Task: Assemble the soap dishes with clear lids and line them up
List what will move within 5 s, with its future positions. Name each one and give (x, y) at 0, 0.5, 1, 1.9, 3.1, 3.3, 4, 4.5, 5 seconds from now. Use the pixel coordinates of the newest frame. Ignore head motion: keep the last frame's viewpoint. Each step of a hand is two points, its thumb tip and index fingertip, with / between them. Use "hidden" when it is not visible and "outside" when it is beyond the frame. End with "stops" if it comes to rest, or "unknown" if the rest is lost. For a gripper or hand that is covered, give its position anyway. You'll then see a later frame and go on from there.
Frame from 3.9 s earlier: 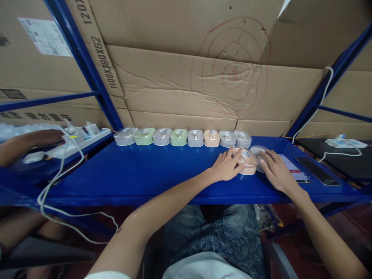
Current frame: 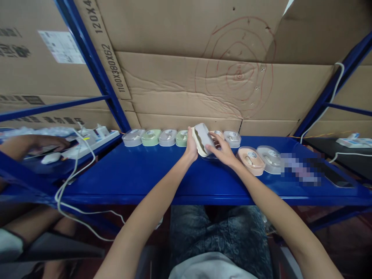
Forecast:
grey slotted soap dish body: (205, 138) (213, 158) (212, 168) (213, 168) (211, 130) (210, 138) (204, 143) (203, 146) (193, 139)
cream soap dish tray: hidden (187, 136) (185, 156) (183, 155) (203, 143) (200, 145) (193, 147) hidden hidden
right hand: (206, 146)/(207, 134) (220, 169)/(212, 153) (221, 181)/(210, 165) (218, 180)/(212, 167) (211, 137)/(217, 125) (209, 143)/(214, 132) (204, 152)/(207, 139) (202, 157)/(205, 139) (209, 145)/(210, 137)

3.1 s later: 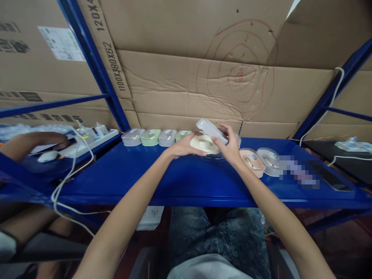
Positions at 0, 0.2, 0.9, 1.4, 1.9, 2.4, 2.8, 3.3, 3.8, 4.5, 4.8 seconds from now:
grey slotted soap dish body: (212, 131) (210, 139) (205, 144) (204, 147) (193, 139) (192, 140) (191, 140) (203, 149) (202, 152) (203, 147) (206, 152)
cream soap dish tray: (204, 144) (201, 146) (193, 147) hidden hidden hidden hidden hidden hidden hidden hidden
clear lid with sticker: (214, 155) (214, 155) (214, 155) (214, 155) (214, 155) (208, 156) (210, 149) (204, 148) (203, 149) (202, 145) (204, 149)
left hand: (206, 155)/(205, 138) (208, 152)/(206, 143) (197, 136)/(200, 135) (197, 145)/(201, 140) (187, 139)/(189, 132) (184, 134)/(181, 132) (180, 130)/(187, 132) (196, 134)/(203, 140) (201, 141)/(203, 141) (199, 137)/(199, 137) (203, 141)/(202, 142)
right hand: (212, 138)/(218, 126) (209, 144)/(215, 133) (204, 152)/(208, 140) (202, 158)/(205, 140) (210, 146)/(210, 138) (207, 165)/(205, 151) (209, 156)/(206, 142) (202, 160)/(201, 141) (201, 157)/(203, 139) (207, 143)/(209, 145) (215, 148)/(219, 142)

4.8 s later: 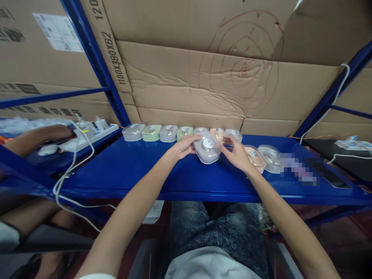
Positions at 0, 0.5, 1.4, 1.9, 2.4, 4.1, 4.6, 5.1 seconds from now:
peach soap dish with clear lid: (255, 158) (249, 158) (252, 150) (254, 142) (260, 137) (269, 139) stops
grey soap dish with clear lid: (270, 158) (266, 155) (268, 147) (270, 141) (277, 139) hidden (283, 140) (283, 140)
grey slotted soap dish body: (207, 148) (228, 159) (245, 158) (260, 157) (254, 145) (250, 137) stops
clear lid with sticker: (208, 143) (229, 153) (245, 154) (259, 153) (253, 141) (250, 134) stops
left hand: (203, 137)/(203, 138) (225, 145)/(218, 152) (253, 168)/(252, 152) (273, 167)/(264, 148) (269, 154)/(262, 141) (259, 145)/(262, 136) (268, 150)/(274, 140) (268, 156)/(271, 145)
right hand: (216, 144)/(220, 138) (255, 162)/(258, 151) (253, 151)/(257, 144) (260, 141)/(263, 139) (262, 137)/(268, 138) unknown

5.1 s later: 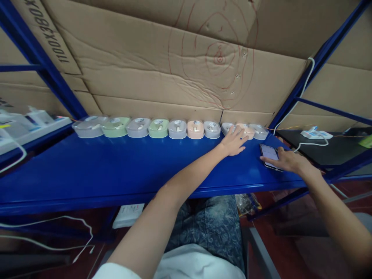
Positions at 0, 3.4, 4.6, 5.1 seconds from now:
left hand: (244, 147)/(248, 137) (198, 133)/(197, 128) (192, 133)/(192, 126) (193, 135)/(193, 128)
right hand: (261, 157)/(277, 153) (279, 154)/(284, 154) (266, 142)/(274, 138) (205, 138)/(211, 128)

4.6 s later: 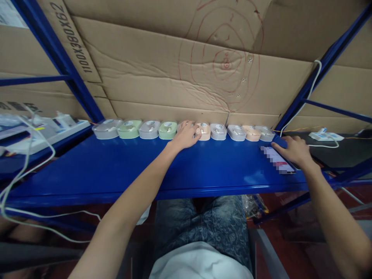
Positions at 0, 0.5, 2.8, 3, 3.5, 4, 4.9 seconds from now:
grey slotted soap dish body: (219, 133) (218, 134) hidden (184, 128) (207, 134) (216, 127) (214, 160)
cream soap dish tray: hidden hidden hidden hidden hidden (209, 133) (182, 145)
clear lid with sticker: (219, 127) (218, 128) (210, 147) stops
right hand: (272, 143)/(281, 139) (212, 139)/(218, 130) (213, 155)/(206, 144) (210, 151)/(206, 139) (205, 144)/(205, 130) (217, 129)/(211, 129) (220, 172)/(211, 159)

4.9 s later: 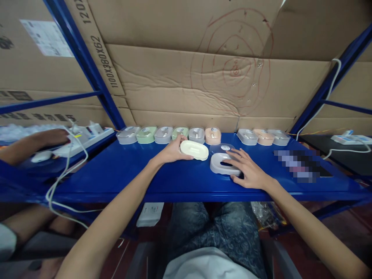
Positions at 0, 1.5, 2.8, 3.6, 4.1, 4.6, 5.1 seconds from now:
grey slotted soap dish body: (226, 164) (236, 123) (212, 144) (211, 141) (210, 140) (195, 133) (206, 141)
cream soap dish tray: (194, 150) (204, 118) hidden hidden hidden hidden hidden
clear lid with sticker: (225, 149) (225, 149) hidden hidden hidden (220, 150) (226, 138)
left hand: (192, 159)/(188, 142) (202, 125)/(194, 113) (206, 137)/(206, 133) (205, 138)/(205, 134) (203, 138)/(203, 134) (188, 128)/(189, 126) (196, 128)/(203, 133)
right hand: (231, 176)/(222, 163) (235, 132)/(238, 121) (211, 154)/(211, 140) (218, 143)/(220, 141) (218, 141)/(219, 138) (219, 156)/(220, 144) (220, 146)/(224, 130)

